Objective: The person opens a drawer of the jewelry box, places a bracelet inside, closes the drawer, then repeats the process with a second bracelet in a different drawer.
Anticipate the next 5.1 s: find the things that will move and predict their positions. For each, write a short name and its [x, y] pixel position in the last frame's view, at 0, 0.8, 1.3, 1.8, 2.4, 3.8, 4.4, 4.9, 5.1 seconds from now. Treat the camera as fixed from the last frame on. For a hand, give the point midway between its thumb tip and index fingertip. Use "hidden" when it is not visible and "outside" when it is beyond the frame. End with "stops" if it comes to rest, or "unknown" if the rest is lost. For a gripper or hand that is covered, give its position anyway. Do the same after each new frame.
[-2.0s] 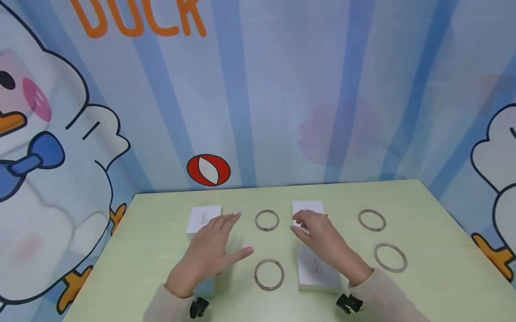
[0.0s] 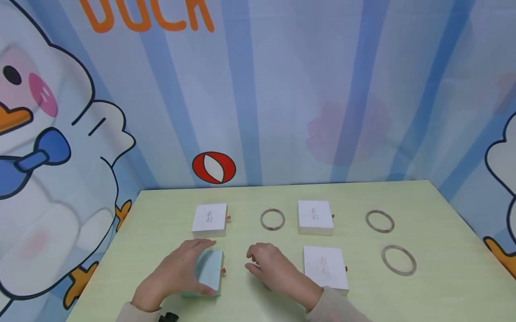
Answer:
right hand: [248, 255] [238, 259] [232, 261] [231, 262] [225, 264] [228, 264] [231, 265] stops

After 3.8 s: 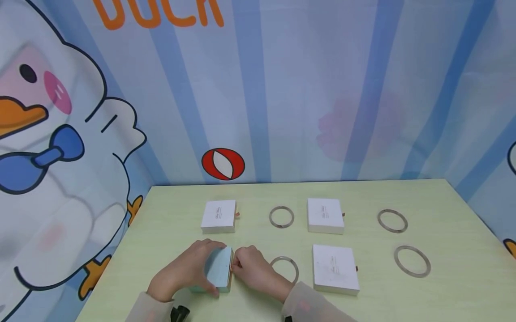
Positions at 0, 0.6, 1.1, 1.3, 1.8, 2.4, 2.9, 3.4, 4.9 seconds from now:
right hand: [237, 261] [240, 262] [241, 262] [242, 262] [243, 262] [242, 262] [243, 261] [246, 261] [255, 259]

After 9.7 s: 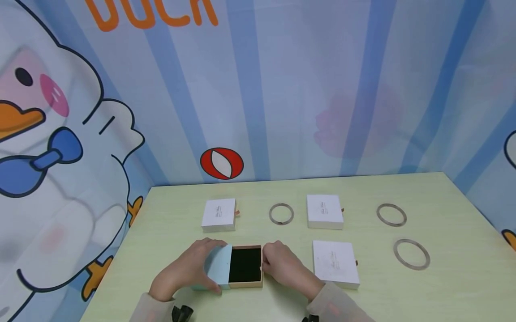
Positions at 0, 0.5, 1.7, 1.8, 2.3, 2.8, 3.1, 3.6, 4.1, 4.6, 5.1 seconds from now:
right hand: [266, 255] [267, 256] [267, 257] [267, 257] [266, 257] [269, 254] [272, 258] [273, 261] [274, 264] stops

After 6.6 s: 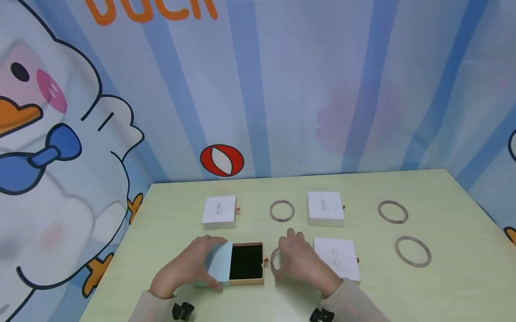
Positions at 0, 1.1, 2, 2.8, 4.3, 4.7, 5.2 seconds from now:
silver bangle bracelet: [285, 261] [282, 256] [277, 253] [266, 253] [252, 259] [249, 260] [247, 261]
right hand: [278, 258] [275, 254] [270, 250] [262, 253] [247, 258] stops

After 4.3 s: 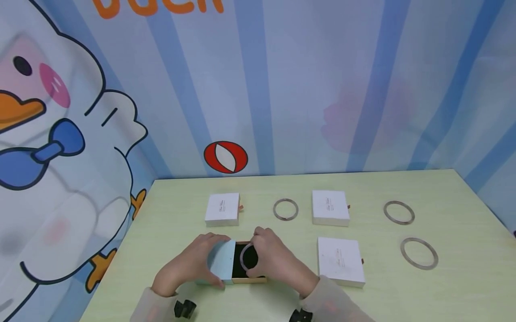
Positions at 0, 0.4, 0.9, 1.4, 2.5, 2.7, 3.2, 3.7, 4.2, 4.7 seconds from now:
right hand: [250, 256] [248, 257] [247, 255] [246, 256] [244, 258] [243, 257] [241, 258] [242, 252] [248, 238] [260, 234]

